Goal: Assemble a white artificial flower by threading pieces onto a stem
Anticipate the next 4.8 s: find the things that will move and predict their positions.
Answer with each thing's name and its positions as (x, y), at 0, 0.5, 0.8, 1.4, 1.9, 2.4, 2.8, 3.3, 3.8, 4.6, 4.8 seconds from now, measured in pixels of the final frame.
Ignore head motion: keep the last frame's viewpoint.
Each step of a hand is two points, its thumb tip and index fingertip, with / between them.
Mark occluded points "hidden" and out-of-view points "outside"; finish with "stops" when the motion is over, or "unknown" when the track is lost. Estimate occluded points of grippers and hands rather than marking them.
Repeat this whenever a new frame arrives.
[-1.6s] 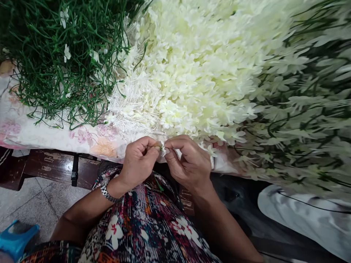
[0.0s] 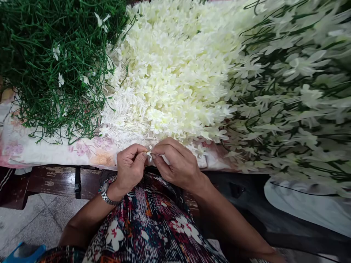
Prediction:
green plastic stem: (148, 154) (152, 156) (153, 160) (148, 158) (151, 160) (155, 165) (154, 164) (155, 163) (153, 161) (151, 173) (150, 169)
white flower with stamens: (150, 153) (155, 155) (156, 158) (152, 158) (159, 161) (158, 163) (159, 162) (159, 161) (156, 158) (133, 155) (130, 153)
left hand: (147, 153)/(149, 158) (152, 155)/(154, 160) (152, 158)/(152, 164) (150, 157)/(149, 163) (151, 161)/(151, 165) (152, 165)/(157, 165) (152, 165)/(157, 165) (152, 164)/(158, 163) (151, 160)/(155, 162) (132, 158)/(131, 155) (133, 156)/(129, 159)
right hand: (155, 156)/(153, 157) (159, 156)/(159, 158) (159, 159)/(159, 161) (158, 160)/(153, 160) (170, 165)/(167, 158) (164, 166)/(160, 160) (166, 166)/(163, 159) (164, 163)/(161, 164) (161, 160)/(159, 161) (170, 177)/(169, 162) (166, 174)/(163, 168)

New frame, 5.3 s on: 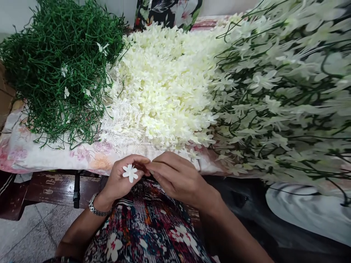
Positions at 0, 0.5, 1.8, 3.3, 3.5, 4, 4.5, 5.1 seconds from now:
green plastic stem: (145, 170) (136, 159) (134, 152) (122, 163) (117, 161) (116, 160) (115, 159) (121, 155)
white flower with stamens: (130, 172) (124, 162) (125, 159) (112, 170) (109, 171) (107, 169) (107, 168) (112, 163)
white flower petal piece: hidden (166, 137) (143, 157) (127, 166) (124, 165) (123, 164) (123, 163) (129, 161)
thin white stamen piece: hidden hidden hidden hidden hidden hidden (135, 149) (146, 150)
left hand: (146, 172)/(149, 163) (139, 159)/(137, 160) (143, 157)/(139, 155) (126, 166)/(125, 166) (120, 164)/(120, 164) (119, 161)/(118, 162) (119, 161)/(119, 161) (126, 157)/(123, 158)
right hand: (156, 171)/(147, 169) (165, 142)/(163, 139) (148, 169)/(143, 163) (132, 184)/(125, 178) (141, 173)/(137, 170) (143, 158)/(142, 159) (140, 153)/(139, 156) (152, 150)/(151, 148)

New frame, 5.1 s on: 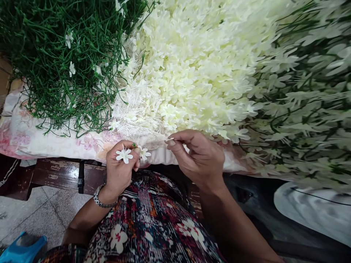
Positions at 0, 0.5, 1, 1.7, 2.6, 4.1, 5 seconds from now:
green plastic stem: (134, 146) (149, 144) (151, 144) (154, 150) (160, 159) (167, 164) (164, 163)
white flower with stamens: (124, 155) (138, 152) (140, 152) (136, 157) (144, 158) (157, 175) (158, 169)
white flower petal piece: (144, 153) (159, 151) (161, 150) (162, 153) (166, 156) (174, 167) (169, 163)
thin white stamen piece: (163, 142) (163, 149) (164, 149) (167, 154) (170, 155) (178, 165) (172, 161)
left hand: (141, 149)/(136, 150) (157, 146)/(150, 149) (159, 147)/(153, 151) (156, 150)/(157, 150) (161, 155)/(159, 156) (161, 171)/(173, 165) (158, 166)/(165, 169)
right hand: (171, 143)/(171, 140) (164, 154)/(164, 152) (165, 152)/(165, 150) (165, 155)/(166, 156) (165, 162)/(168, 150) (179, 166)/(178, 169) (171, 161)/(173, 164)

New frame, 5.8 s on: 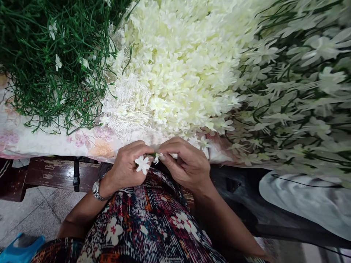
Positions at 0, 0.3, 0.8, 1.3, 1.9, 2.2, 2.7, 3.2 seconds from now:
green plastic stem: (152, 156) (153, 157) (151, 158) (153, 157) (151, 150) (151, 149) (150, 146) (151, 146)
white flower with stamens: (143, 164) (140, 163) (144, 162) (147, 162) (140, 156) (140, 154) (141, 153) (143, 153)
white flower petal piece: (157, 157) (157, 159) (156, 158) (157, 156) (156, 150) (155, 149) stops
thin white stamen piece: (160, 155) (162, 158) (159, 157) (159, 155) (162, 149) (159, 149) (158, 148) (162, 149)
left hand: (150, 160)/(156, 159) (146, 161)/(155, 162) (145, 159)/(153, 160) (144, 161)/(152, 160) (147, 153)/(152, 155) (147, 152)/(152, 153) stops
right hand: (160, 156)/(159, 155) (162, 160)/(160, 156) (159, 157)/(156, 156) (160, 154)/(157, 155) (156, 152)/(161, 143) (159, 151)/(160, 151) (159, 150)/(159, 150) (158, 150)/(157, 148)

